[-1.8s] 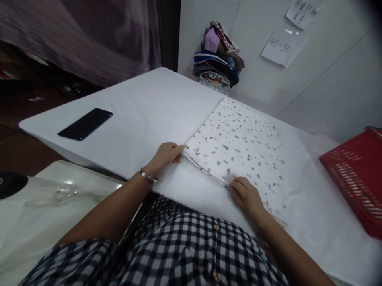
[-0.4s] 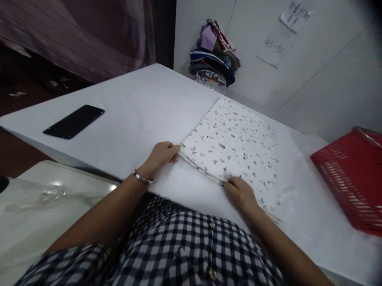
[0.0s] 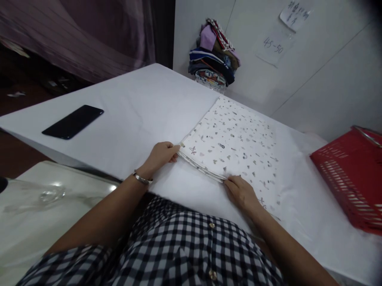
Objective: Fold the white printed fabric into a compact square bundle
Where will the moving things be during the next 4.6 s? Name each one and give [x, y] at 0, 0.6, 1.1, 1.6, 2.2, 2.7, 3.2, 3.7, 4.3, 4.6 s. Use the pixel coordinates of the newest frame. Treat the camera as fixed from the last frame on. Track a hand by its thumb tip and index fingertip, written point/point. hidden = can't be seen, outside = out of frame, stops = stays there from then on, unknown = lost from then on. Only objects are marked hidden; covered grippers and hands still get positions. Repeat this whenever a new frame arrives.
left hand: [180, 147]/[177, 154] [180, 148]/[176, 155] [179, 148]/[176, 155] [179, 148]/[177, 155] [179, 148]/[176, 155] [181, 144]/[179, 151] [185, 140]/[187, 144] [178, 145]/[177, 148] [182, 143]/[182, 147] [182, 143]/[182, 147]
right hand: [228, 186]/[223, 183] [233, 182]/[227, 177] [230, 182]/[225, 180] [228, 182]/[226, 186] [233, 191]/[225, 186] [226, 189]/[223, 187] [230, 187]/[225, 185] [225, 183]/[216, 174] [214, 176]/[205, 172] [212, 174]/[208, 174]

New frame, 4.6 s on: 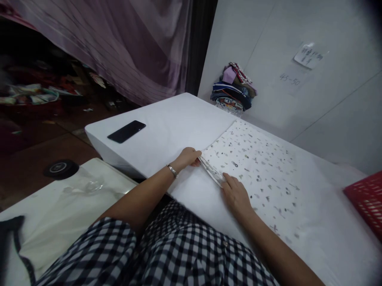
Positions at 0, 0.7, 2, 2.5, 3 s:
left hand: [201, 156]/[200, 159] [200, 157]/[199, 160] [192, 162]/[191, 166] [187, 165]/[186, 169] [190, 168]/[198, 164]
right hand: [226, 188]/[222, 188] [218, 190]/[216, 184] [212, 192]/[205, 186] [209, 192]/[203, 188] [203, 191]/[202, 188]

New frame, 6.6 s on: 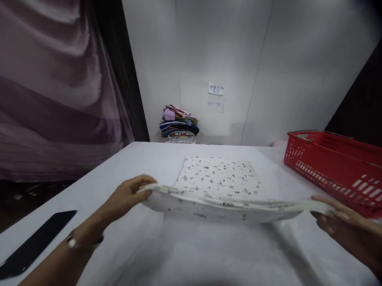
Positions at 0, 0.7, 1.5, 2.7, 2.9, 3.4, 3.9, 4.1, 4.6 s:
white printed fabric: [220, 193] [220, 176] [216, 175] [227, 190] [227, 191] [233, 192] [233, 191] stops
left hand: [152, 190]/[156, 186] [184, 156]/[185, 155] [188, 157]/[185, 154] [208, 204]/[211, 211] [208, 207]/[209, 208] [211, 207]/[208, 203] [201, 186]/[202, 188] [204, 181]/[203, 182] [200, 180]/[200, 179]
right hand: [321, 202]/[306, 193] [251, 160]/[253, 163] [244, 159]/[248, 160] [266, 185]/[267, 183] [229, 191]/[231, 195] [211, 197]/[215, 198] [208, 190]/[210, 192] [214, 186]/[214, 181] [215, 187]/[216, 178]

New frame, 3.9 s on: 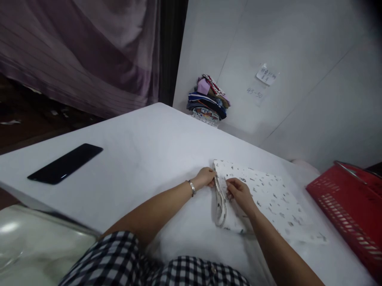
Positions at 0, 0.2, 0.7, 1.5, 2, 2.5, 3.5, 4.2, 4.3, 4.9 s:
left hand: [217, 174]/[217, 176] [221, 171]/[220, 171] [218, 168]/[217, 166] [224, 174]/[224, 167] [223, 176]/[223, 169] [223, 175]/[222, 165] [226, 176]/[223, 163] [225, 210]/[223, 216] [225, 215]/[225, 217] [224, 221]/[226, 221]
right hand: [226, 183]/[226, 184] [232, 181]/[231, 175] [230, 181]/[232, 172] [264, 179]/[266, 175] [283, 184]/[285, 186] [283, 182]/[284, 186] [296, 215]/[295, 209] [233, 209]/[231, 212] [227, 208]/[228, 212] [229, 216]/[229, 214]

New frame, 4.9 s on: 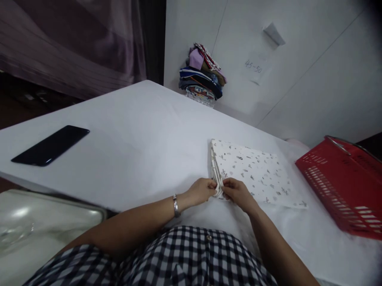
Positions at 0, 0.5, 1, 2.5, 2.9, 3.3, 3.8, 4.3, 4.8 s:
white printed fabric: [252, 172] [252, 172] [257, 176] [253, 175] [250, 176] [248, 174] [247, 172] [238, 175] [238, 173]
left hand: [216, 192]/[219, 192] [218, 196]/[220, 198] [216, 196]/[216, 198] [213, 197]/[215, 192] [207, 198]/[212, 196] [204, 200]/[209, 202] [214, 167]/[213, 169] [224, 146]/[223, 147] [223, 142]/[223, 143]
right hand: [221, 187]/[222, 186] [222, 187]/[222, 184] [223, 166]/[221, 168] [214, 148]/[215, 142] [212, 146]/[215, 141] [221, 149]/[222, 142] [253, 149]/[249, 145] [261, 152]/[257, 152] [264, 151]/[261, 150]

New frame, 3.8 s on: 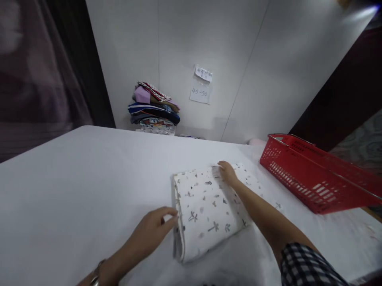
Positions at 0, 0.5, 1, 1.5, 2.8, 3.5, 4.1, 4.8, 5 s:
white printed fabric: [217, 205] [213, 207] [213, 204] [211, 204] [216, 199] [219, 205] [224, 216] [210, 222] [206, 223]
left hand: [177, 218]/[179, 217] [190, 177]/[190, 179] [188, 173]/[189, 174] [187, 172]/[187, 173] [201, 195]/[198, 182] [189, 251]/[203, 232] [172, 264]/[179, 235] [172, 224]/[172, 214] [171, 223]/[171, 221]
right hand: [221, 168]/[216, 164] [230, 168]/[227, 168] [232, 165]/[230, 165] [229, 164]/[227, 165] [257, 190]/[256, 184] unknown

